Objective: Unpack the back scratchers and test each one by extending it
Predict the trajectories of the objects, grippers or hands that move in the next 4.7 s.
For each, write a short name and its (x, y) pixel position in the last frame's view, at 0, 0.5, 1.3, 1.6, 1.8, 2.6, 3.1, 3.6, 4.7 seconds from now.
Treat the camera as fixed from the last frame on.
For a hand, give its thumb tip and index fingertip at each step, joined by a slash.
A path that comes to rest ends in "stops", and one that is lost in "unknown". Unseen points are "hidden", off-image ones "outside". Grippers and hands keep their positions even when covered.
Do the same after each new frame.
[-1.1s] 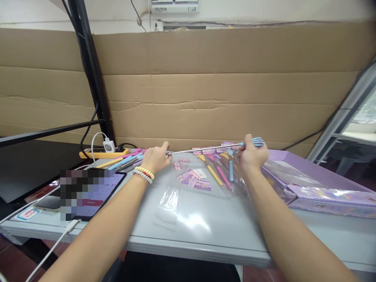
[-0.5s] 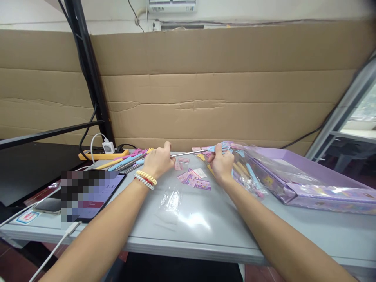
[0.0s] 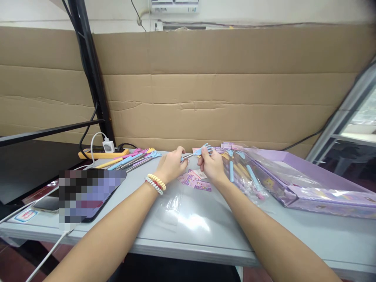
blue telescopic back scratcher: (192, 155) (205, 153) (226, 144) (241, 145) (243, 144) (237, 143) (241, 146) (240, 145) (239, 135)
left hand: (186, 160)/(184, 154) (195, 162)/(189, 165) (190, 163)/(193, 162) (203, 174)/(199, 168) (207, 173)/(204, 166) (212, 176)/(209, 175) (209, 177)/(204, 172) (213, 176)/(209, 172) (215, 178)/(203, 171)
right hand: (203, 145)/(201, 159) (197, 152)/(197, 157) (211, 144)/(207, 151) (210, 144)/(215, 160) (208, 147)/(218, 162) (203, 156)/(219, 162) (206, 158)/(220, 163) (207, 157)/(221, 163) (211, 154)/(218, 157)

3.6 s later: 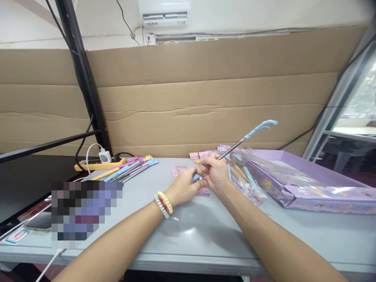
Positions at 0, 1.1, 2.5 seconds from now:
blue telescopic back scratcher: (233, 148) (230, 138) (235, 146)

